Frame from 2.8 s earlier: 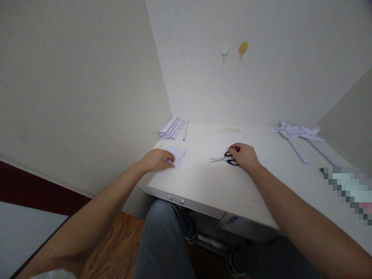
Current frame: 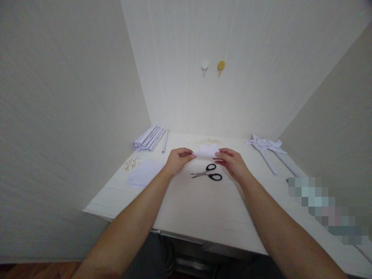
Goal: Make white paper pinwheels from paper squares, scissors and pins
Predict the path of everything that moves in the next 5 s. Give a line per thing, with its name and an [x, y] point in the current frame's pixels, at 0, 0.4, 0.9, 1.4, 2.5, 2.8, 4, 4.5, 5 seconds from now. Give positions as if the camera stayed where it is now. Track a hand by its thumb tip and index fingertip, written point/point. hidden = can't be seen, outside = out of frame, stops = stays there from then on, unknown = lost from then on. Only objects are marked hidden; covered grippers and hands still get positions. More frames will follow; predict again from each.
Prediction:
white paper square: [206, 151] [206, 151] [202, 153] [196, 158] [195, 157] [194, 158] [193, 165] [199, 167] [199, 168]
left hand: [197, 157]/[193, 155] [197, 159]/[194, 156] [191, 149]/[191, 152] [190, 151]/[189, 154] [189, 155]/[188, 155] [189, 155]/[188, 155] [192, 158]/[191, 158] [197, 161]/[197, 160] [198, 162]/[198, 161]
right hand: [215, 154]/[217, 152] [213, 154]/[216, 153] [208, 159]/[210, 159] [202, 167]/[203, 168] [203, 162]/[201, 162] [203, 162]/[201, 162] [200, 163]/[199, 165] [204, 159]/[203, 160] [204, 160]/[203, 161]

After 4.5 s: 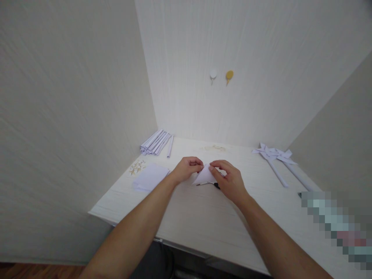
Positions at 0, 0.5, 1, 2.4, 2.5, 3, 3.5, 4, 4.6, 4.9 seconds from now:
white paper square: [205, 175] [206, 176] [206, 176] [205, 176] [205, 177] [203, 173] [204, 166] stops
left hand: [204, 168]/[203, 168] [205, 170]/[204, 169] [205, 170]/[204, 169] [203, 168]/[205, 170] [205, 170]/[205, 170] [204, 167]/[201, 165] [200, 160]/[198, 158] stops

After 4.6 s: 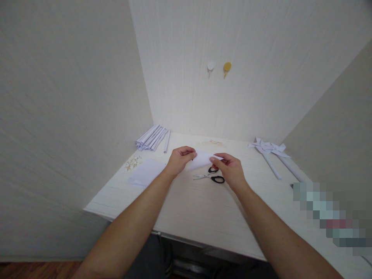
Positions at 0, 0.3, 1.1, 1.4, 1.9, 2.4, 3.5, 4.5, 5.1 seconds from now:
white paper square: [201, 160] [201, 160] [201, 160] [202, 160] [204, 169] [205, 166] [208, 157] [202, 164] [202, 162]
left hand: [199, 155]/[196, 153] [199, 155]/[196, 153] [199, 155]/[196, 154] [200, 156]/[197, 155] [205, 167]/[202, 168] [205, 167]/[201, 168] [199, 154]/[196, 153] [199, 152]/[194, 161] [204, 156]/[199, 165]
right hand: [210, 157]/[211, 157] [209, 158]/[211, 158] [209, 158]/[211, 159] [210, 157]/[212, 159] [206, 164]/[207, 166] [210, 159]/[210, 162] [217, 154]/[217, 156] [206, 164]/[208, 166] [206, 163]/[208, 167]

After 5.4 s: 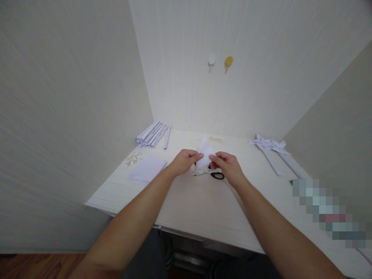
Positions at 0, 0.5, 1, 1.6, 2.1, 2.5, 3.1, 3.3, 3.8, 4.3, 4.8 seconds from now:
white paper square: [205, 154] [207, 149] [211, 147] [210, 147] [203, 153] [204, 156] [207, 167] [207, 169] [209, 165] [213, 162] [216, 159]
left hand: [205, 155]/[199, 164] [206, 157]/[197, 166] [205, 155]/[199, 164] [203, 154]/[201, 151] [198, 153]/[201, 151] [201, 154]/[203, 151] [208, 164]/[203, 169] [208, 164]/[203, 168] [208, 162]/[201, 168] [208, 163]/[201, 171] [204, 156]/[201, 164]
right hand: [209, 155]/[211, 161] [211, 153]/[213, 158] [215, 150]/[216, 155] [213, 152]/[214, 155] [215, 153]/[214, 149] [209, 156]/[211, 158] [211, 154]/[214, 160] [209, 156]/[210, 159] [209, 156]/[210, 159] [213, 154]/[214, 155] [222, 147]/[219, 149]

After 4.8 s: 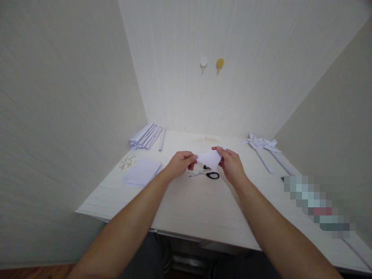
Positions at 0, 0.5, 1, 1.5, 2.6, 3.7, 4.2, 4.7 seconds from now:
white paper square: [210, 159] [210, 159] [206, 151] [201, 156] [200, 155] [201, 154] [200, 158] [198, 158]
left hand: [199, 157]/[196, 165] [200, 157]/[197, 165] [195, 152]/[193, 158] [197, 157]/[195, 157] [201, 163]/[195, 155] [200, 157]/[198, 154] [197, 159]/[197, 159] [197, 157]/[196, 159]
right hand: [216, 147]/[213, 149] [208, 155]/[210, 156] [205, 157]/[208, 159] [205, 161]/[209, 162] [208, 152]/[206, 150] [204, 158]/[205, 153] [203, 160]/[204, 152] [202, 159]/[201, 158]

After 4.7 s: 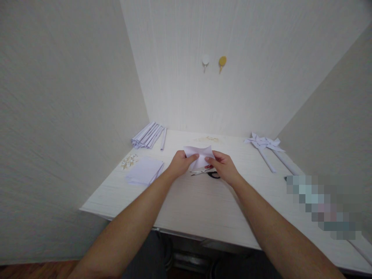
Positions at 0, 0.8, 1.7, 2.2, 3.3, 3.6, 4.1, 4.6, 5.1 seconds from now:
white paper square: [200, 157] [199, 160] [205, 157] [206, 157] [199, 156] [199, 156] [204, 153] stops
left hand: [199, 156]/[198, 159] [200, 156]/[200, 158] [202, 162]/[200, 166] [203, 163]/[200, 169] [200, 156]/[200, 161] [199, 157]/[200, 161] [204, 163]/[201, 165] [201, 156]/[199, 162] [203, 157]/[199, 158]
right hand: [204, 159]/[203, 158] [209, 161]/[200, 156] [206, 158]/[207, 158] [208, 156]/[207, 155] [207, 158]/[199, 154] [205, 159]/[202, 153] [207, 155]/[207, 148] [209, 153]/[207, 151] [209, 152]/[209, 158]

